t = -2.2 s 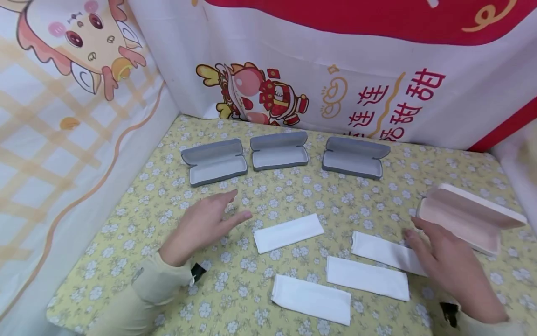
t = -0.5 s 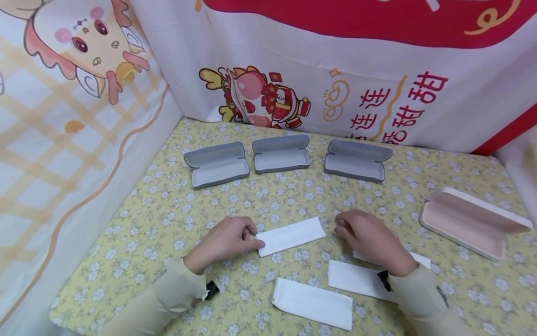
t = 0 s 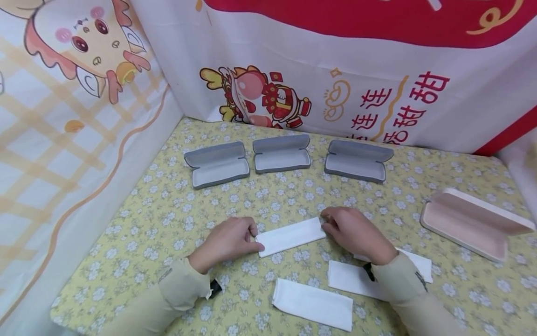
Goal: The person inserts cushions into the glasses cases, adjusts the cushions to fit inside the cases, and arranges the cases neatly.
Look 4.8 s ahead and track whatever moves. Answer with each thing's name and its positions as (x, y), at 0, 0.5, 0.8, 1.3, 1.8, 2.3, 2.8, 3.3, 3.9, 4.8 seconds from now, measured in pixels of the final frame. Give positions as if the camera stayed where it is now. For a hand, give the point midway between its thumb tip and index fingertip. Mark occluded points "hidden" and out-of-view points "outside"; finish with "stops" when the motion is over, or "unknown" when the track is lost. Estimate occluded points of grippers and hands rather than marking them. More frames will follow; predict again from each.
left hand: (256, 243) (257, 242) (258, 241) (259, 242) (261, 238) (263, 232) stops

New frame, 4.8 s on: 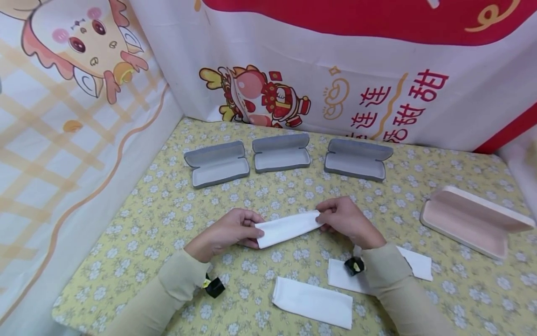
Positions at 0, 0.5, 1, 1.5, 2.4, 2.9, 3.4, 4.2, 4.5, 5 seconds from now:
white folded cloth cushion: (289, 228) (288, 224) (285, 224) (283, 224) (278, 220) (271, 212) (259, 204) (241, 192) (234, 188) (223, 179)
left hand: (262, 231) (260, 229) (258, 227) (253, 222) (248, 213) (242, 210) (229, 207) (210, 197) (204, 191) (193, 182)
right hand: (312, 213) (310, 208) (308, 201) (304, 208) (300, 221) (289, 210) (277, 203) (260, 189) (254, 185) (245, 178)

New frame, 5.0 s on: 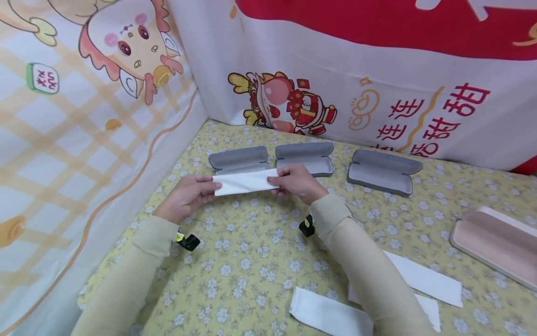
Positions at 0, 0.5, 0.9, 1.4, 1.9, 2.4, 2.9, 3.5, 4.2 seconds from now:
white folded cloth cushion: (245, 182) (242, 176) (239, 172) (240, 173) (241, 176) stops
left hand: (216, 183) (213, 176) (210, 172) (211, 171) (212, 173) (213, 174) (213, 175) (212, 178) (204, 155)
right hand: (268, 182) (263, 175) (262, 171) (260, 169) (260, 166) (259, 163) (260, 165) (262, 163) (262, 152)

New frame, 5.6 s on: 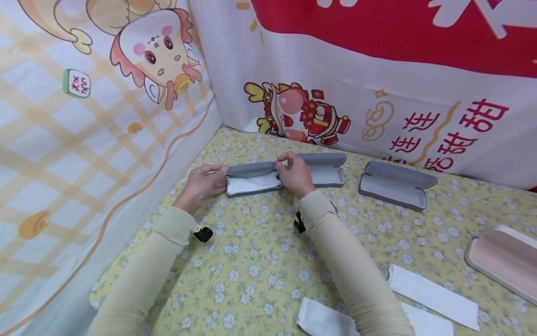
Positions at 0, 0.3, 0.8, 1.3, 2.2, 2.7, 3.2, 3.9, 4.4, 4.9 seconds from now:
left hand: (223, 168) (224, 170) (224, 177) (221, 169) (254, 180) (276, 199) (288, 211) (300, 239) (301, 259) (301, 271)
right hand: (273, 162) (273, 164) (273, 175) (274, 171) (288, 183) (298, 200) (311, 211) (335, 243) (344, 263) (354, 282)

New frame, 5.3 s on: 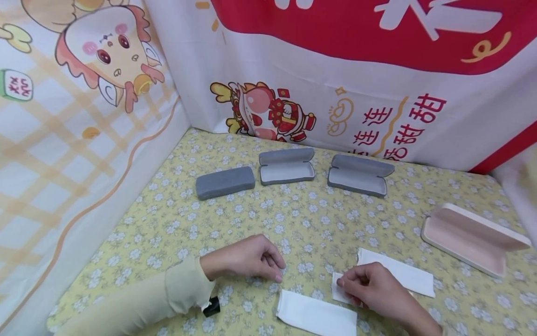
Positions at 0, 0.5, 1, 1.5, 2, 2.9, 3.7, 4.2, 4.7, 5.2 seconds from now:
white folded cloth cushion: (316, 315) (316, 315) (317, 316) (317, 317) (316, 318) (318, 317) (320, 301) (320, 279) (316, 261) (311, 238)
left hand: (278, 273) (280, 284) (283, 291) (284, 301) (281, 305) (284, 301) (285, 282) (286, 265) (285, 250) (280, 228)
right hand: (334, 285) (341, 302) (350, 313) (349, 319) (346, 321) (352, 322) (350, 301) (343, 271) (337, 254) (334, 236)

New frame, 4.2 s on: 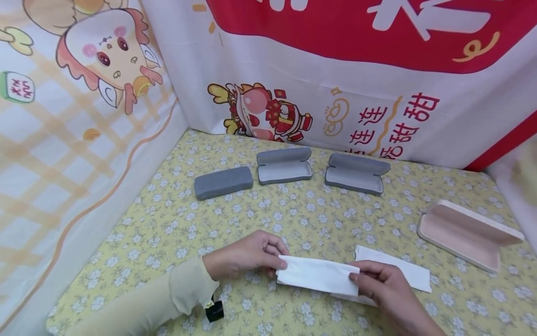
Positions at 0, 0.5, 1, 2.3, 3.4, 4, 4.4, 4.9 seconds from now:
white folded cloth cushion: (318, 275) (314, 257) (308, 235) (297, 194) (290, 175) (286, 169) stops
left hand: (284, 263) (283, 248) (278, 226) (268, 187) (263, 169) (257, 164) stops
right hand: (340, 268) (335, 251) (331, 233) (318, 190) (307, 171) (303, 163) stops

